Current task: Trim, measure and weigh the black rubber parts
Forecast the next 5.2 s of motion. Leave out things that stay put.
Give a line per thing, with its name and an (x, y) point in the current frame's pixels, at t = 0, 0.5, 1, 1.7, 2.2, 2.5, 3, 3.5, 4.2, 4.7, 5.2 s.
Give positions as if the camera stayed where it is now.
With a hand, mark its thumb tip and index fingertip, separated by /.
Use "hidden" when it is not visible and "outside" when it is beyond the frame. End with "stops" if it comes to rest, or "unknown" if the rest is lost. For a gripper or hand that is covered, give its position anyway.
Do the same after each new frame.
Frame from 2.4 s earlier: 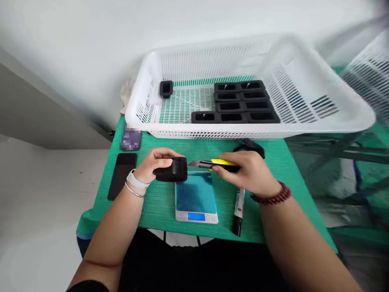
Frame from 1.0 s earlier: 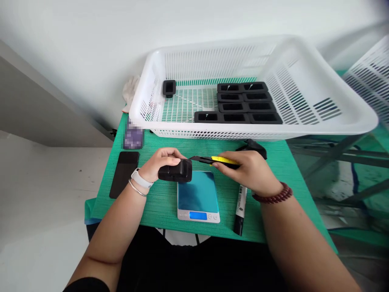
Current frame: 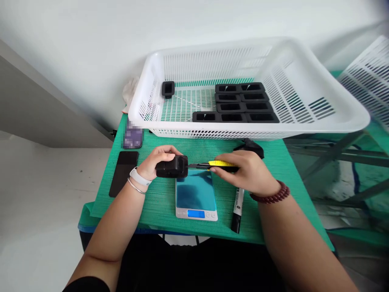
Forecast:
black rectangular rubber part: (173, 166) (173, 165) (173, 168) (176, 155) (175, 150) (173, 148) (171, 147) (172, 149) (172, 149) (159, 154) hidden
yellow and black utility knife: (218, 165) (217, 163) (217, 158) (218, 156) (216, 157) (219, 155) (216, 157) (214, 159) (213, 159) (219, 153) (218, 153)
left hand: (175, 156)/(181, 157) (175, 154)/(179, 154) (175, 155)/(182, 157) (176, 150)/(175, 141) (180, 153)/(170, 143) (169, 142)/(164, 142) (162, 137)/(167, 138) (163, 137)/(168, 139) (164, 138)/(167, 140) (162, 144)/(146, 131) unknown
right hand: (211, 167)/(213, 164) (210, 166)/(213, 163) (212, 162)/(213, 160) (211, 158)/(213, 155) (209, 160)/(212, 158) (211, 158)/(214, 155) (209, 160)/(212, 156) (207, 162)/(211, 159) (208, 161)/(212, 157) (212, 155)/(215, 154) (212, 156)/(214, 154)

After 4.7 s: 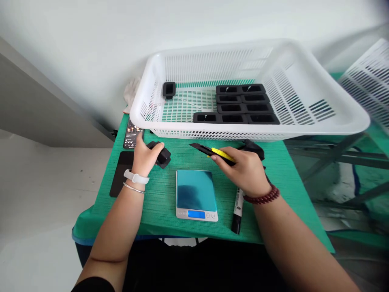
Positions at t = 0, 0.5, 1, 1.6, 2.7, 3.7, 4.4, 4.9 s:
black rectangular rubber part: (160, 155) hidden hidden (165, 149) (174, 150) stops
yellow and black utility knife: (219, 154) (219, 154) (217, 156) (216, 156) (208, 164) (214, 157) stops
right hand: (213, 156)/(216, 155) (213, 157)/(215, 155) (212, 158)/(214, 156) (210, 159)/(213, 158) (202, 165)/(206, 163) (207, 159)/(211, 157) stops

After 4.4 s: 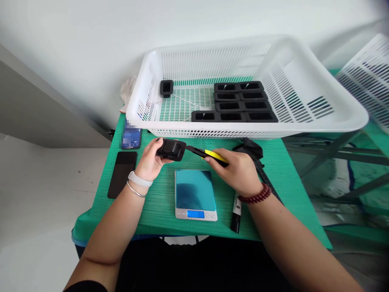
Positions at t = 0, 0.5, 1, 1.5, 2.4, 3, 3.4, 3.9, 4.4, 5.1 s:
black rectangular rubber part: (172, 149) (172, 152) (173, 151) (172, 149) (183, 157) (173, 146) (174, 149) stops
yellow and black utility knife: (213, 156) (213, 155) (214, 156) (213, 157) (216, 153) (213, 159) (208, 162) (206, 163) (208, 162) (212, 158)
left hand: (163, 138)/(166, 140) (164, 139)/(167, 142) (165, 140)/(166, 142) (165, 141)/(165, 141) (184, 160)/(185, 149) (164, 140)/(170, 142) (164, 140)/(170, 146) (171, 143)/(170, 145) (172, 144)/(167, 146) (172, 144)/(171, 146)
right hand: (206, 158)/(209, 156) (207, 158)/(211, 155) (207, 159)/(209, 155) (207, 160)/(209, 156) (209, 155)/(212, 153) (206, 161)/(209, 157) (202, 165)/(205, 159) (201, 166)/(204, 162) (202, 164)/(205, 160) (206, 161)/(208, 156)

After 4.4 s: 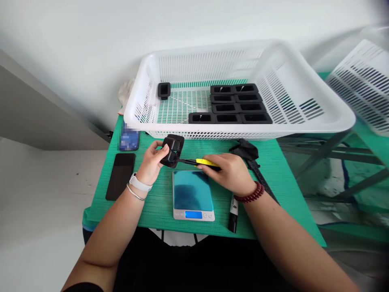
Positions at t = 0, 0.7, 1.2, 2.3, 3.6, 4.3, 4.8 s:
black rectangular rubber part: (172, 151) (173, 152) (172, 157) (177, 157) (164, 146) (159, 148) (168, 150)
yellow and black utility knife: (205, 163) (210, 159) (213, 158) (209, 157) (201, 161) stops
black caliper: (256, 170) (256, 170) (256, 170) (256, 170) (256, 170) (275, 166) (308, 161)
black cloth scrap: (244, 149) (244, 149) (244, 149) (244, 149) (244, 149) (249, 155) (279, 155)
left hand: (169, 145)/(165, 148) (169, 146)/(169, 147) (168, 150)/(173, 146) (185, 166)/(184, 147) (158, 140)/(160, 134) (160, 141)/(161, 140) (163, 141)/(170, 139)
right hand: (199, 165)/(202, 161) (203, 162)/(205, 157) (205, 159)/(206, 156) (203, 159)/(206, 156) (236, 162)/(237, 163) (281, 172)/(284, 169) (315, 171)/(318, 163)

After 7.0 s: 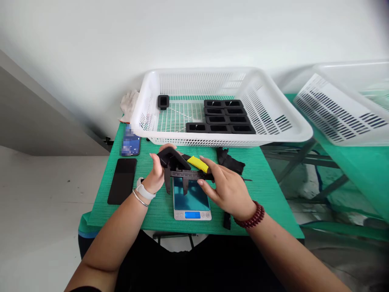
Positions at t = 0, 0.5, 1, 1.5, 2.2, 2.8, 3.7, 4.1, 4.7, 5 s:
black caliper: (190, 174) (188, 174) (187, 171) (188, 167) (192, 177) (213, 165) (217, 164) (218, 165) (219, 158) (221, 163)
right hand: (198, 180)/(201, 157) (195, 182)/(201, 166) (197, 178)/(218, 178) (207, 175)/(211, 166) (213, 185)/(217, 177) (220, 182)/(232, 188) (216, 176)/(227, 185) (217, 175)/(235, 191) (223, 171)/(232, 172) (223, 173)/(235, 179)

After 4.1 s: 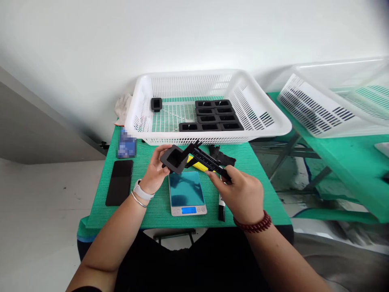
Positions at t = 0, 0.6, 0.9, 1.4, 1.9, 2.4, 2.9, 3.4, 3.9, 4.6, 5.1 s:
black rectangular rubber part: (174, 158) (174, 158) (174, 158) (171, 162) (169, 170) (184, 167) (188, 168) (187, 165) (172, 155) (168, 155) (167, 155)
black caliper: (208, 161) (210, 154) (212, 159) (217, 155) (203, 164) (214, 152) (200, 158) (229, 152) (259, 163) (255, 157) (255, 157)
black cloth scrap: (222, 157) (222, 157) (222, 157) (222, 157) (222, 157) (222, 157) (222, 157) (222, 157) (222, 157) (238, 156) (273, 194)
left hand: (169, 168)/(170, 147) (161, 152)/(176, 154) (161, 151)/(177, 156) (163, 152)/(176, 161) (167, 161)/(173, 162) (166, 160)/(181, 158) (173, 166)/(181, 162) (178, 169)/(182, 158) (165, 155)/(167, 149) (163, 150)/(167, 146) (163, 149)/(167, 146)
right hand: (208, 171)/(225, 184) (214, 167)/(222, 167) (215, 168)/(226, 173) (216, 165)/(229, 172) (204, 171)/(221, 176) (213, 162)/(225, 169) (203, 166)/(214, 170) (224, 165)/(232, 168) (255, 172)/(261, 172) (233, 159)/(229, 159) (241, 177)/(235, 173)

